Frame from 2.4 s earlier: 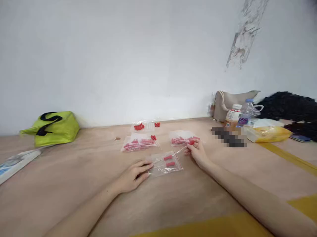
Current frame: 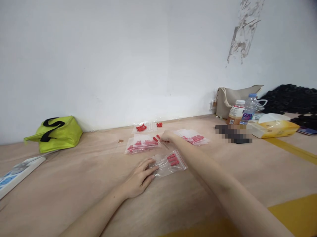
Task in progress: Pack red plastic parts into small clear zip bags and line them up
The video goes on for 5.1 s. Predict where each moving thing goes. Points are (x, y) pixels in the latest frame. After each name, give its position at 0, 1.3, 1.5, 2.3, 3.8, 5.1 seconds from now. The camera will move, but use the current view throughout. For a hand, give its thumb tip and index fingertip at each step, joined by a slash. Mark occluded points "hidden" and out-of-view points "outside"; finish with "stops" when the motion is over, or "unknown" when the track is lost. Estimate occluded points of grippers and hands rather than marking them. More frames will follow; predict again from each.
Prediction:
red-capped clear dropper: (159, 138) (179, 157) (175, 160) (170, 162) hidden hidden
red-capped clear dropper: (156, 140) (156, 140) (156, 140) (156, 140) (175, 128) (189, 149)
right hand: (160, 139)/(161, 137) (185, 152)/(184, 152) (181, 156)/(179, 155) (175, 159)/(180, 161) (170, 133)/(173, 123) (188, 149)/(194, 143)

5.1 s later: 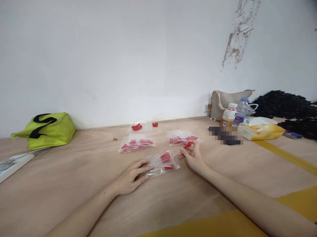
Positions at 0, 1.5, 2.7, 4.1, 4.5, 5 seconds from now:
clear zip bag with red-capped droppers: (162, 163) (162, 164) (157, 152) (156, 146) stops
pile of filled zip bags: (136, 144) (136, 144) (122, 147) stops
left hand: (147, 177)/(154, 168) (147, 177)/(153, 165) (140, 152)/(143, 146) (150, 153)/(151, 152) (148, 153)/(149, 154) (155, 154)/(157, 150)
right hand: (181, 149)/(188, 143) (171, 157)/(177, 161) (162, 154)/(161, 151) (168, 153)/(163, 150) (168, 151)/(167, 154) (163, 154)/(163, 151)

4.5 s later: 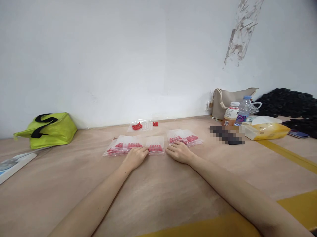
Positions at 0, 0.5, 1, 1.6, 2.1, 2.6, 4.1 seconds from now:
left hand: (147, 152)/(148, 154) (155, 154)/(157, 150) (156, 152)/(157, 151) (156, 152)/(160, 148) (148, 158)/(151, 155) (147, 155)/(150, 154) (153, 153)/(153, 154)

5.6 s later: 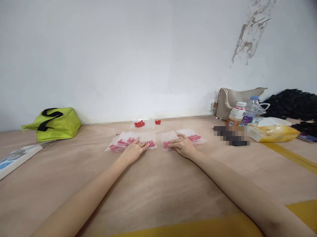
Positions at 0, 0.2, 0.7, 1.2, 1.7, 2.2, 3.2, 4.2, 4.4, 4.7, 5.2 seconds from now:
clear zip bag with red-capped droppers: (169, 140) (168, 141) (168, 140) (167, 140) (168, 140) (168, 139) (166, 140) (149, 139) stops
clear zip bag with red-capped droppers: hidden hidden (186, 134) (186, 134) (186, 134) (186, 134) (186, 134) (176, 137) (171, 139) stops
left hand: (143, 147)/(150, 146) (149, 150)/(152, 145) (165, 148)/(165, 149) (163, 147)/(162, 150) (162, 146)/(161, 149) (163, 147)/(161, 149) (160, 143)/(164, 142) (156, 147)/(158, 146) (165, 146)/(166, 146) stops
right hand: (173, 145)/(168, 147) (176, 147)/(171, 143) (178, 144)/(177, 146) (180, 146)/(181, 148) (179, 144)/(182, 148) (166, 146)/(168, 149) (172, 146)/(176, 147) (177, 141)/(174, 142) (169, 147)/(168, 144) (181, 146)/(181, 144) (183, 144)/(185, 146)

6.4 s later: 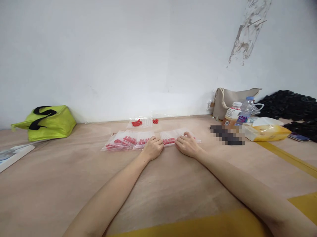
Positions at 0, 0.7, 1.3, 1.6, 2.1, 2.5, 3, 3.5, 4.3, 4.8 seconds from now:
clear zip bag with red-capped droppers: (169, 138) (168, 139) (155, 138) (145, 139) (145, 139) (145, 139) (145, 139) (145, 139) (146, 140) (172, 142)
clear zip bag with red-capped droppers: (183, 134) (183, 134) (181, 137) (175, 138) (174, 138) (175, 138) (174, 138) (177, 138) (157, 137) (168, 133)
left hand: (164, 145)/(161, 148) (158, 142)/(165, 141) (155, 145)/(155, 142) (171, 146)/(171, 146) (172, 142)/(170, 145) (172, 143)/(169, 146) (172, 143)/(170, 146) (170, 142)/(169, 146) (146, 149)/(149, 141) (165, 147)/(169, 142)
right hand: (177, 142)/(178, 145) (178, 148)/(180, 147) (183, 146)/(180, 140) (178, 147)/(174, 141) (181, 144)/(179, 143) (179, 144)/(178, 145) (177, 143)/(177, 144) (187, 141)/(190, 144) (162, 137)/(166, 138) (166, 136)/(169, 135)

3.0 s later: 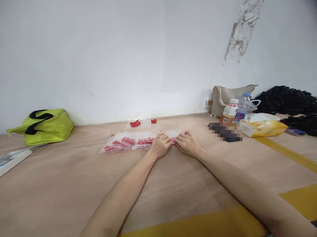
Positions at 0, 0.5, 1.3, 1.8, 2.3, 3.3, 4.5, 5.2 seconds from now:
clear zip bag with red-capped droppers: (144, 139) (144, 139) (145, 140) (171, 141) (185, 139) hidden hidden hidden
clear zip bag with red-capped droppers: (173, 137) (176, 137) (156, 137) (166, 133) (185, 132) stops
clear zip bag with red-capped droppers: hidden hidden hidden (129, 139) (129, 139) (150, 139) stops
left hand: (171, 142)/(169, 145) (169, 142)/(168, 146) (145, 149)/(148, 142) (164, 146)/(168, 141) (177, 147)/(178, 137) (158, 148)/(161, 148) (150, 151)/(151, 152) (142, 148)/(144, 149)
right hand: (175, 142)/(176, 143) (186, 140)/(189, 142) (161, 136)/(165, 137) (165, 135)/(168, 135) (192, 135)/(192, 127) (159, 146)/(160, 147) stops

